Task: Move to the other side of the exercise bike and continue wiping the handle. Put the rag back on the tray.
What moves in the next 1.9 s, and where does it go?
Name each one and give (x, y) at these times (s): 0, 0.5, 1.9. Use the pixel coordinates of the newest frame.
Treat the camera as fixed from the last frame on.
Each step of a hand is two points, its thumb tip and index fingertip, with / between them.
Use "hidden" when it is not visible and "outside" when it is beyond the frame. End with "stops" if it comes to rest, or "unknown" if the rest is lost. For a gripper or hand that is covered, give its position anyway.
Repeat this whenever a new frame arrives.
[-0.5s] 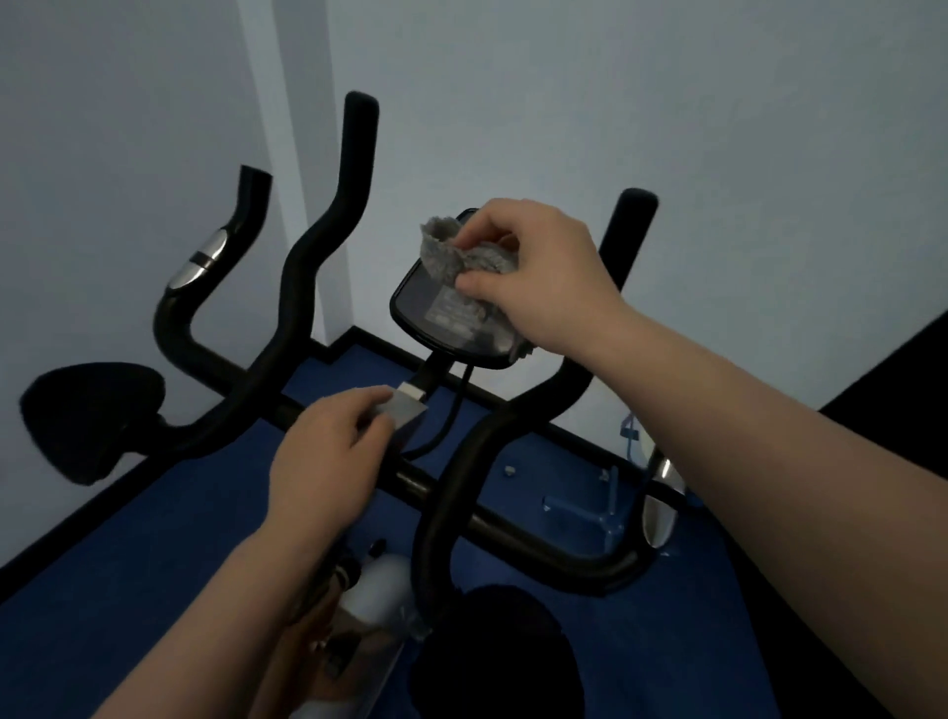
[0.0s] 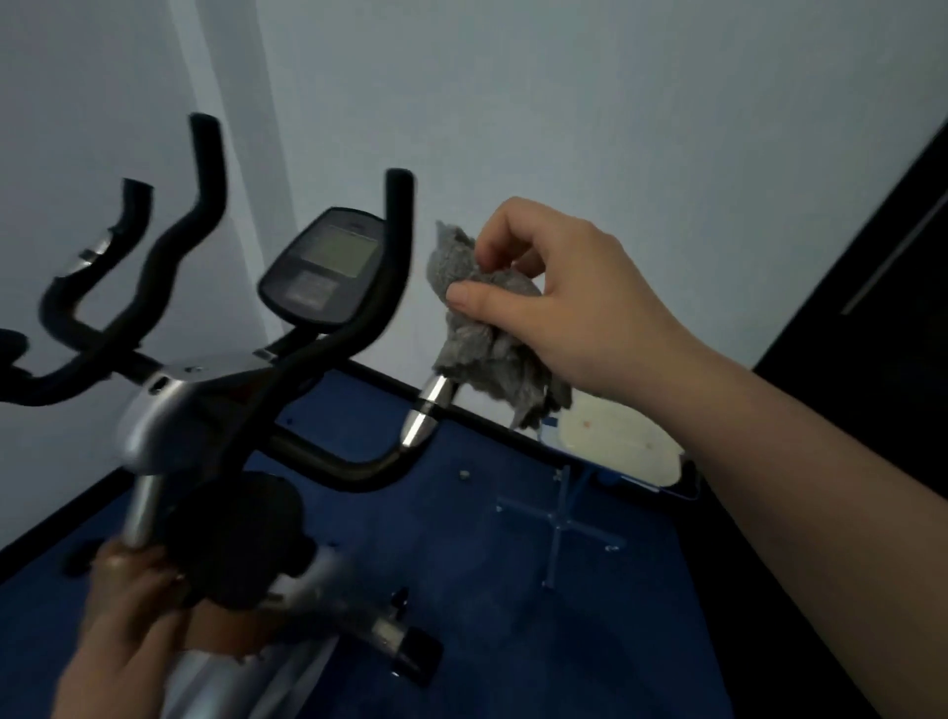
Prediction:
gray cleaning rag: (489, 338) (716, 528) (632, 395)
right hand: (449, 286)/(477, 276) (722, 476)/(735, 485) (630, 407)/(630, 410)

